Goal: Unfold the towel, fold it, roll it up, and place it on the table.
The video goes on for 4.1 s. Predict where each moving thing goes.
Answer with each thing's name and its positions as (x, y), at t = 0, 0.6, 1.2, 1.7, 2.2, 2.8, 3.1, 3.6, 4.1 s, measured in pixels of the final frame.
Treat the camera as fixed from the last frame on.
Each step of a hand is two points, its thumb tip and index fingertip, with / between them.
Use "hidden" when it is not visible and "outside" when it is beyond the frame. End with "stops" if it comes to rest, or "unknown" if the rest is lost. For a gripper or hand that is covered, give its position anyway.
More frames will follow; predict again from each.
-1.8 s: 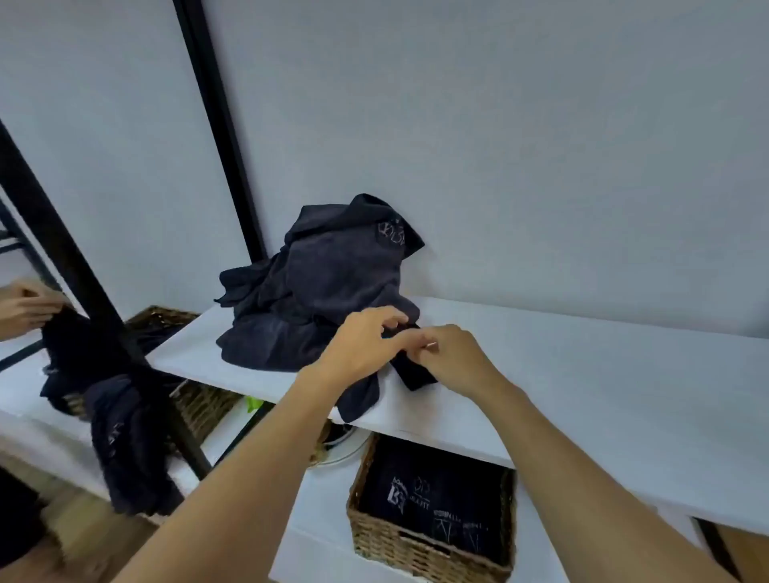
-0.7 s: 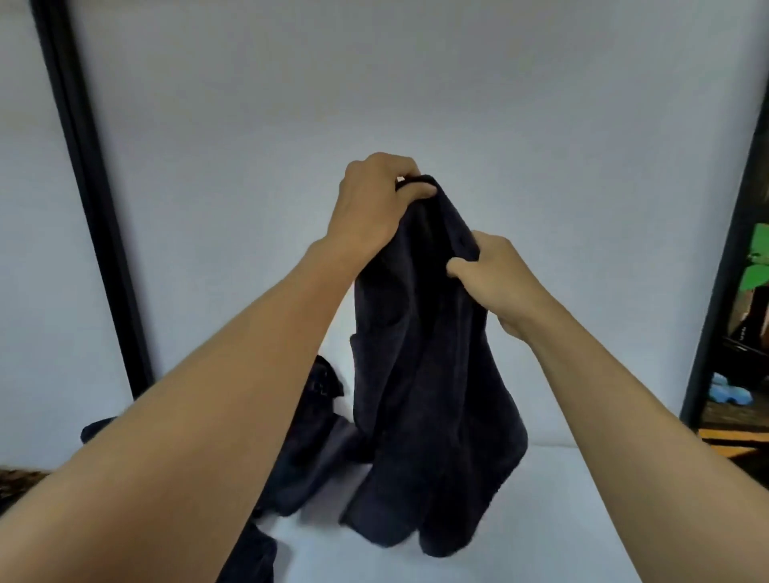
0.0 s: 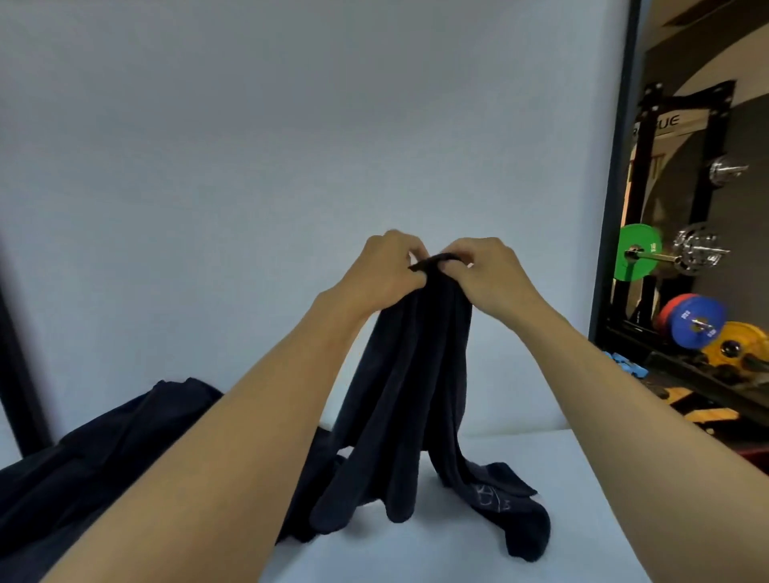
dark navy towel with logo: (415, 391) (420, 416) (475, 384) (468, 339) (478, 182) outside outside (460, 547) (465, 543)
left hand: (420, 277)/(423, 282) (434, 282)/(433, 281) (404, 358)/(394, 356) (361, 184)/(362, 184) outside (301, 483)/(300, 524) (332, 499)/(324, 532) (366, 431)/(359, 444) outside/(345, 574)
right hand: (445, 259)/(433, 255) (466, 259)/(455, 251) (519, 233)/(510, 247) (554, 179)/(550, 185) outside (641, 448)/(623, 453) (570, 495)/(557, 499) (509, 428)/(516, 422) (581, 581)/(594, 576)

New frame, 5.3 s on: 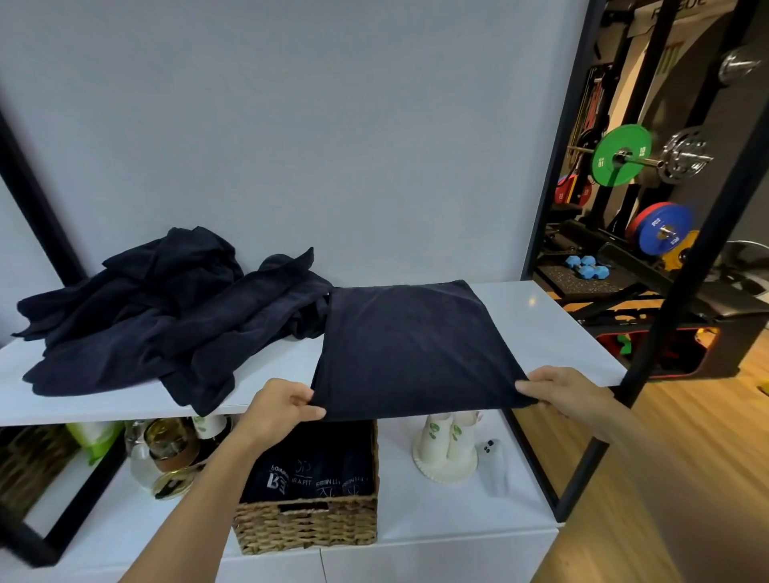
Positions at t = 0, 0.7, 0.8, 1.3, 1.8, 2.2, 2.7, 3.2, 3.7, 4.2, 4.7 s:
dark navy towel with logo: (412, 351) (415, 240) (417, 243) (417, 205) (427, 227) (434, 221) (439, 197) (434, 361) (428, 351) (424, 344) (444, 335)
left hand: (322, 414)/(303, 418) (261, 88)/(262, 79) (258, 78)/(254, 76) (263, 81)/(256, 65) (285, 92)/(274, 49) (317, 105)/(312, 96) (312, 130)/(314, 120) (337, 318)/(340, 314) (381, 297)/(372, 288) (376, 367)/(376, 360) (465, 414)/(461, 380)
right hand: (523, 384)/(527, 399) (559, 78)/(549, 47) (562, 78)/(555, 55) (589, 67)/(584, 50) (593, 76)/(591, 43) (573, 87)/(571, 80) (594, 125)/(597, 109) (522, 299)/(518, 293) (464, 295)/(465, 286) (461, 317)/(470, 313) (487, 345)/(497, 341)

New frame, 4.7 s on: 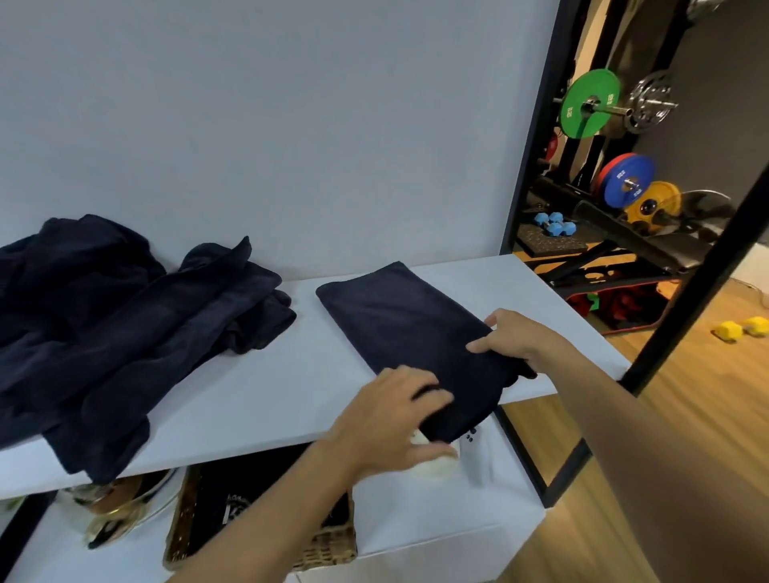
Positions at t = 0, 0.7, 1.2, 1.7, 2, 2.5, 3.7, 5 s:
dark navy towel with logo: (418, 339) (409, 347) (408, 348) (405, 344) (403, 344) (404, 347) (397, 328) (385, 307)
left hand: (450, 447)/(442, 399) (380, 402)/(375, 413) (362, 366)/(363, 364) (353, 362)/(352, 361) (355, 371)/(350, 371) (382, 405)/(374, 393) (381, 373)/(385, 343) (376, 315)/(373, 292)
right hand: (469, 345)/(481, 337) (474, 417)/(446, 396) (473, 363)/(465, 347) (467, 368)/(462, 365) (459, 370)/(458, 368) (452, 411)/(441, 384) (430, 341)/(430, 345) (387, 289)/(386, 291)

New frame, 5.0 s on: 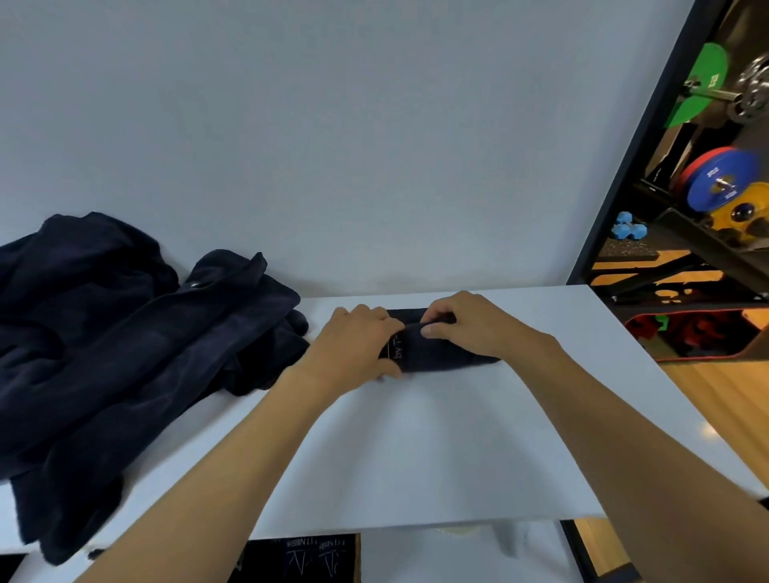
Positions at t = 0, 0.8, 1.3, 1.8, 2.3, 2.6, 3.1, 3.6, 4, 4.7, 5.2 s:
dark navy towel with logo: (418, 344) (411, 313) (430, 308) (573, 303) (572, 300) (563, 302) (571, 298) stops
dark navy towel with logo: (150, 379) (150, 379) (150, 379) (150, 379) (150, 379) (150, 379) (150, 379) (130, 368) (179, 340) (340, 206) (380, 127)
left hand: (406, 363)/(405, 331) (402, 311)/(397, 303) (429, 307)/(421, 300) (609, 322)/(570, 278) (613, 318)/(571, 280) (587, 314)/(570, 306) (295, 351)/(283, 342) (230, 299)/(225, 291) (187, 280)/(183, 286) (173, 61)/(186, 70) outside
right hand: (423, 329)/(422, 330) (405, 304)/(392, 293) (429, 303)/(431, 287) (582, 281)/(581, 291) (593, 277)/(580, 261) (569, 258)/(555, 235) (309, 345)/(293, 327) (263, 294)/(265, 270) (248, 242)/(247, 245) outside outside

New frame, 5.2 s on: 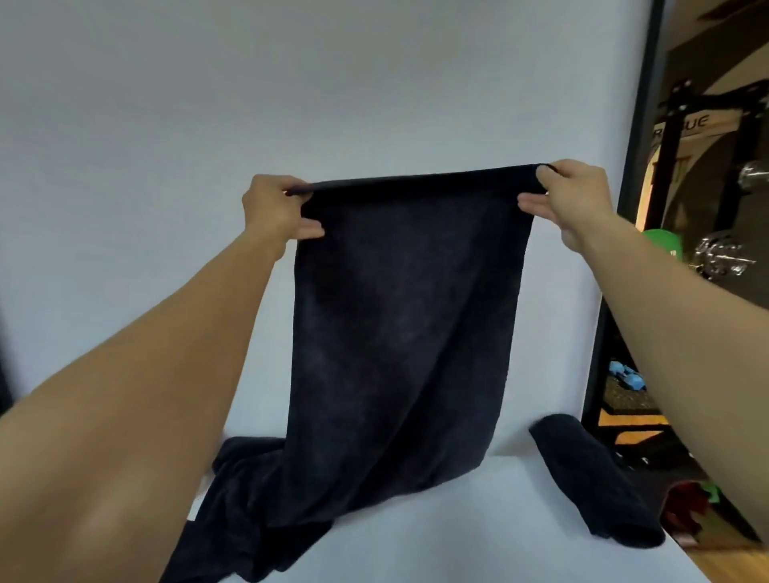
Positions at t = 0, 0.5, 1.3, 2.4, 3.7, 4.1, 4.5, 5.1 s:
dark navy towel with logo: (402, 337) (421, 217) outside (418, 551) (435, 480) (433, 365) outside (435, 561)
left hand: (307, 205)/(314, 192) outside (269, 503)/(265, 505) (342, 455)/(330, 461) (283, 304)/(279, 300) (281, 294)/(282, 290) (280, 559)/(292, 544) (331, 479)/(330, 470)
right hand: (543, 174)/(536, 175) outside (594, 487)/(596, 511) (475, 449)/(480, 450) (573, 292)/(555, 278) (619, 292)/(603, 272) (624, 549)/(587, 533) (537, 494)/(534, 479)

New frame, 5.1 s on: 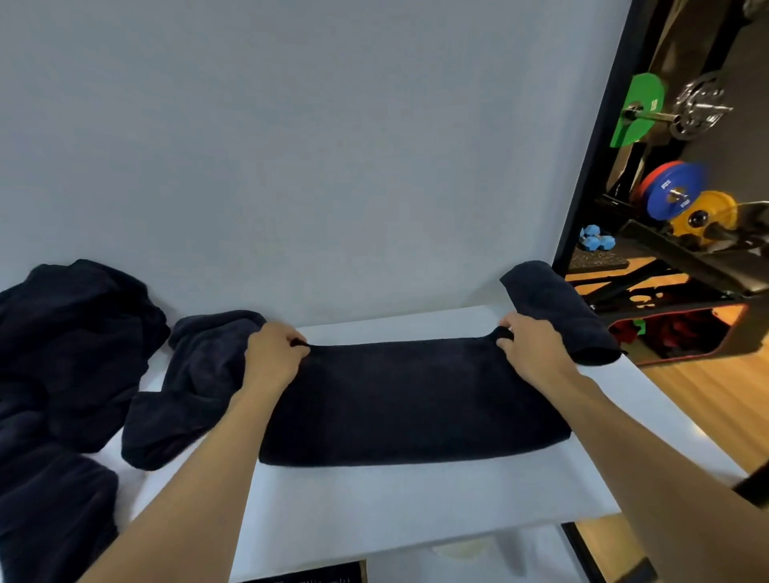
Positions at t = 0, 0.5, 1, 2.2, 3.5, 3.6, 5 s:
dark navy towel with logo: (408, 400) (416, 402) (435, 414) (428, 459) (410, 416) (409, 415) (385, 364)
left hand: (299, 345)/(298, 337) (373, 398)/(355, 354) (364, 406)/(382, 388) (374, 522)/(372, 551) (370, 446)/(378, 451) (391, 469)/(380, 447) (382, 388)/(372, 363)
right hand: (506, 335)/(503, 323) (457, 352)/(469, 347) (519, 421)/(529, 417) (507, 478)/(493, 462) (460, 475)/(444, 432) (453, 456)/(439, 424) (388, 365)/(384, 358)

